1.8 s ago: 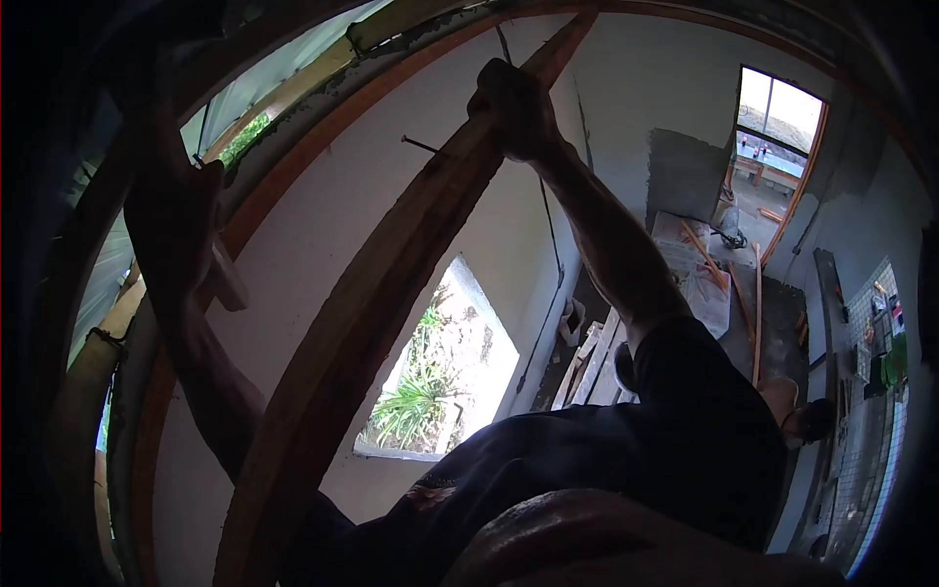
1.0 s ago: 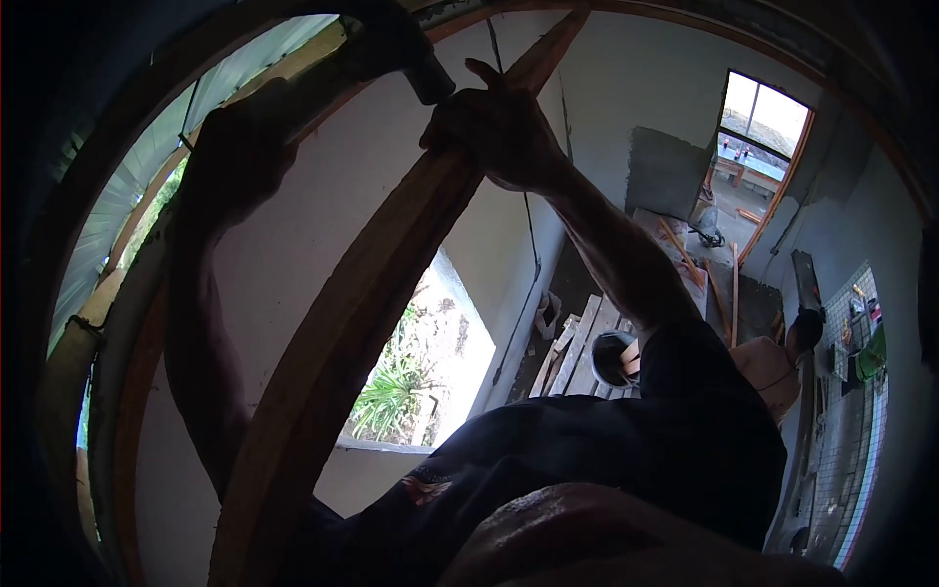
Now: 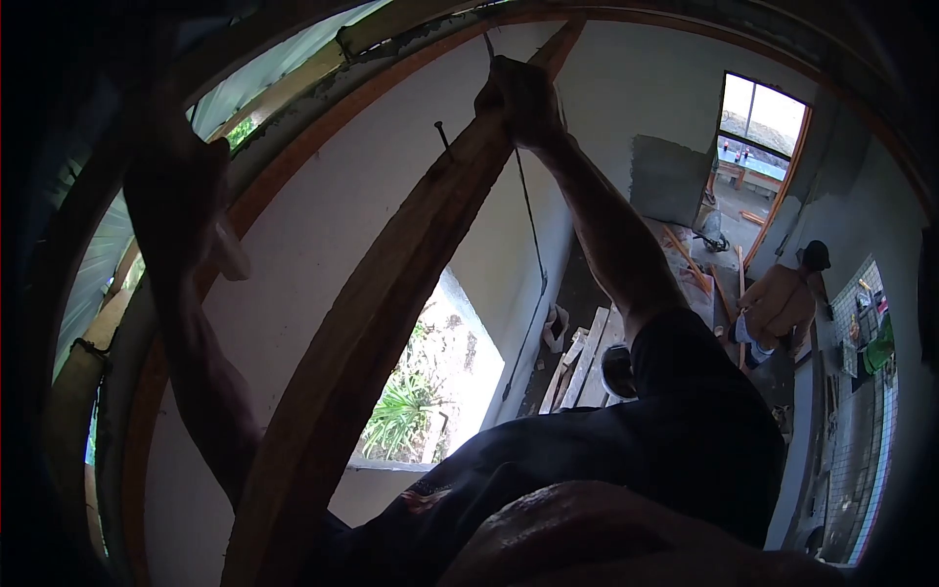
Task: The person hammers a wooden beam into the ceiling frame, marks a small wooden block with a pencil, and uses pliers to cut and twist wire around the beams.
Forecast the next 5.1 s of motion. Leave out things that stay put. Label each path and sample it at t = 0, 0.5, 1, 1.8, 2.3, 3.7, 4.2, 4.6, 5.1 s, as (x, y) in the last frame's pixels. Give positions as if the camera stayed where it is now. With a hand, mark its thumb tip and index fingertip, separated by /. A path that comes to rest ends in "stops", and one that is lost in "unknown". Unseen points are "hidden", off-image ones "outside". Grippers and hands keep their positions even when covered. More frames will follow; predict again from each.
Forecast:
claw hammer: (150, 95) (371, 141) (94, 140) (243, 128) (360, 134) (193, 60) (329, 133) (67, 170) (248, 30)
left hand: (224, 150)/(212, 165) (298, 186)/(278, 171) (207, 143)/(185, 136) (262, 190)/(242, 151) (290, 171)/(300, 134) (236, 135)/(222, 95) (301, 207)/(279, 173) (218, 188)/(197, 154) (260, 126)/(224, 101)
right hand: (497, 67)/(496, 94) (495, 72)/(490, 100) (494, 76)/(500, 97) (491, 77)/(496, 94) (491, 77)/(495, 89) (490, 83)/(495, 92) (488, 81)/(490, 86) (491, 70)/(489, 88) (483, 85)/(478, 78)

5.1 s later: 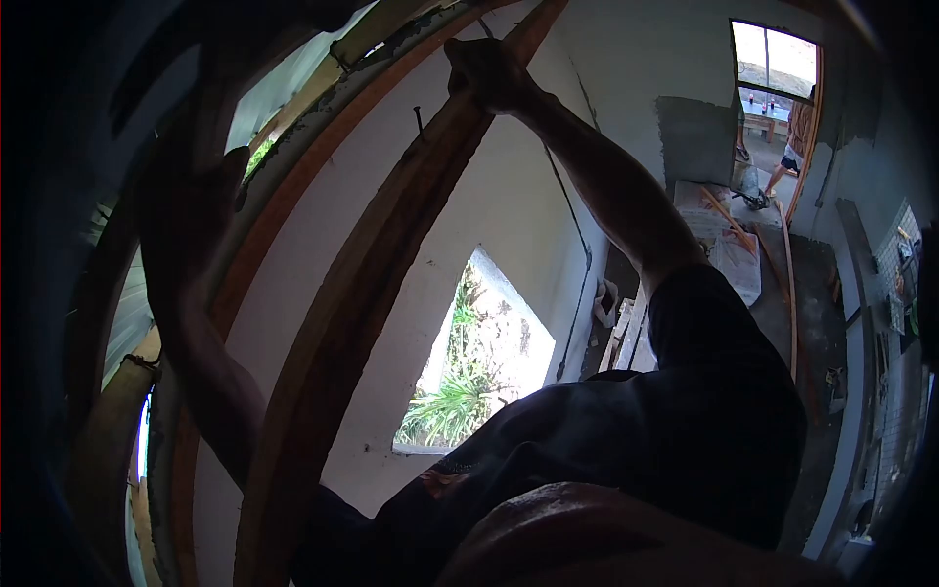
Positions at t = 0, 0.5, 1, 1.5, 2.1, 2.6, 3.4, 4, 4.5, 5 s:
claw hammer: (217, 81) (321, 180) (310, 115) (315, 110) (256, 199) (463, 454) (181, 252) hidden hidden hidden
left hand: (244, 149)/(215, 136) (344, 227)/(330, 224) (315, 170)/(289, 151) (307, 171)/(284, 130) (309, 225)/(295, 215) (477, 472)/(469, 468) (183, 275)/(167, 266) (201, 240)/(203, 230) (202, 237)/(194, 231) (531, 348)/(535, 333)
right hand: (451, 68)/(445, 63) (451, 79)/(400, 94) (491, 66)/(464, 71) (483, 65)/(470, 69) (487, 79)/(463, 68) (422, 95)/(391, 45) (566, 163)/(557, 155) (599, 279)/(606, 285) (694, 264)/(695, 263) unknown

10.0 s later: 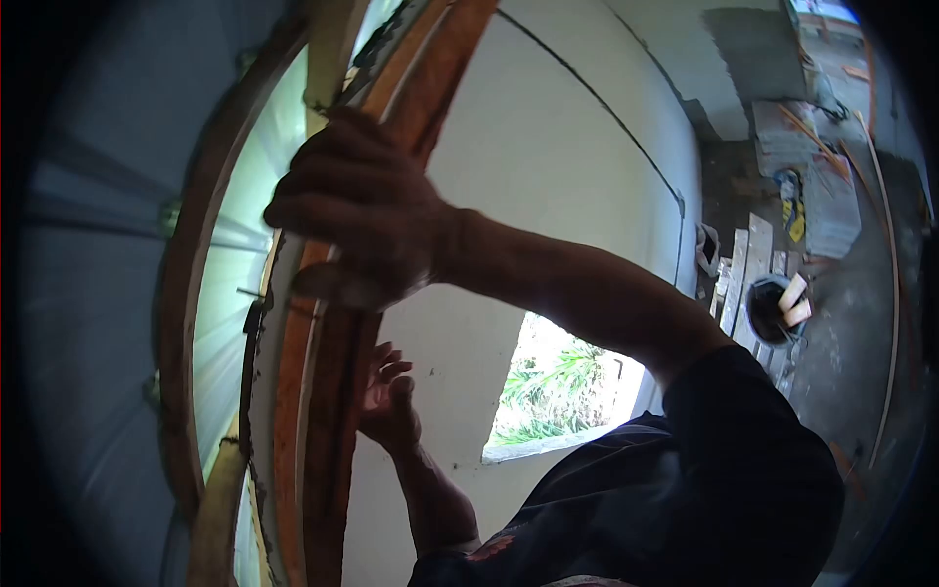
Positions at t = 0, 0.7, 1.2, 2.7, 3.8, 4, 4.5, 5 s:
reddish wooden block: (792, 292) (792, 292) (792, 292) (792, 292) (728, 261) (687, 223) outside outside
left hand: (401, 374)/(366, 347) (541, 444)/(534, 432) (595, 464)/(592, 459) (639, 399)/(636, 404) (715, 228)/(731, 254) (696, 196)/(706, 192) (611, 154)/(588, 138) (638, 410)/(633, 409)
right hand: (301, 280)/(280, 222) (303, 369)/(281, 243) (680, 349)/(681, 329) (810, 311)/(819, 299) (749, 253)/(747, 235) (729, 258)/(721, 215) outside outside

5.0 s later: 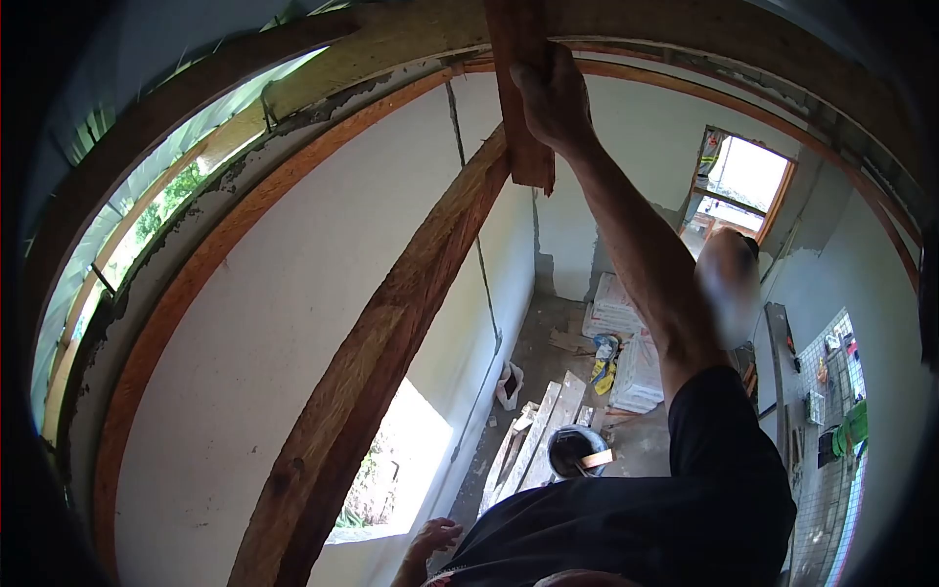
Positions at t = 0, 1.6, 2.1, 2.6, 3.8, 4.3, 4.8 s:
reddish wooden block: (522, 88) (499, 71) (521, 78) (531, 81) (525, 76) (578, 153) (633, 293)
pencil: hidden hidden (392, 179) (477, 131) (379, 174) (509, 451) (489, 473)
left hand: (463, 526)/(452, 524) (333, 457)/(313, 470) (360, 200)/(362, 191) (459, 121)/(460, 134) (350, 199)/(361, 200) (491, 456)/(493, 453) (473, 467)/(472, 472)
right hand: (518, 64)/(533, 48) (536, 60)/(547, 57) (519, 56)/(539, 44) (519, 56)/(536, 46) (519, 58)/(536, 47) (598, 121)/(579, 107) (673, 267)/(656, 258)

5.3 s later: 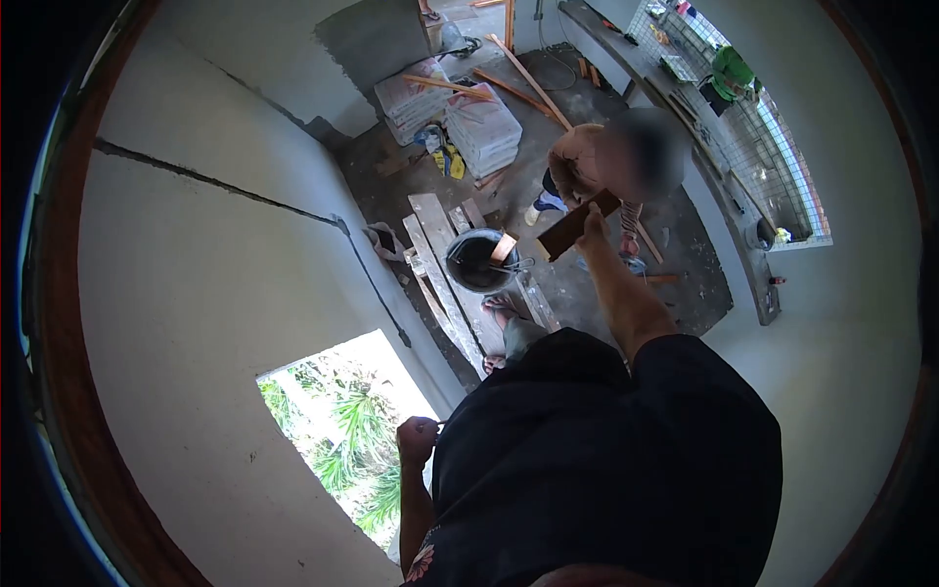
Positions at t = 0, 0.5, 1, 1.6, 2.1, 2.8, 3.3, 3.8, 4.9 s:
reddish wooden block: (577, 226) (560, 262) (547, 251) (494, 263) (433, 362) (460, 275) (476, 281) (480, 266) (485, 254)
reddish wooden block: (503, 248) (503, 248) (503, 248) (503, 248) (502, 247) (471, 295) (463, 280) (473, 263) (479, 253)
pencil: (440, 424) (436, 382) (424, 397) (417, 395) (412, 394) (440, 315) (451, 316) (463, 317) hidden
left hand: (432, 422)/(429, 422) (423, 395)/(428, 394) (423, 406)/(423, 412) (472, 296)/(470, 295) (431, 389)/(431, 390) (459, 308)/(466, 306) (476, 312)/(470, 319) (468, 311)/(465, 312) (468, 296)/(460, 291)
right hand: (591, 201)/(587, 208) (555, 253)/(559, 247) (542, 236)/(546, 233) (506, 252)/(498, 254) (503, 249)/(510, 229) (489, 315)/(485, 304) (485, 278)/(471, 290) (482, 250)/(471, 255) (489, 247)/(471, 252)

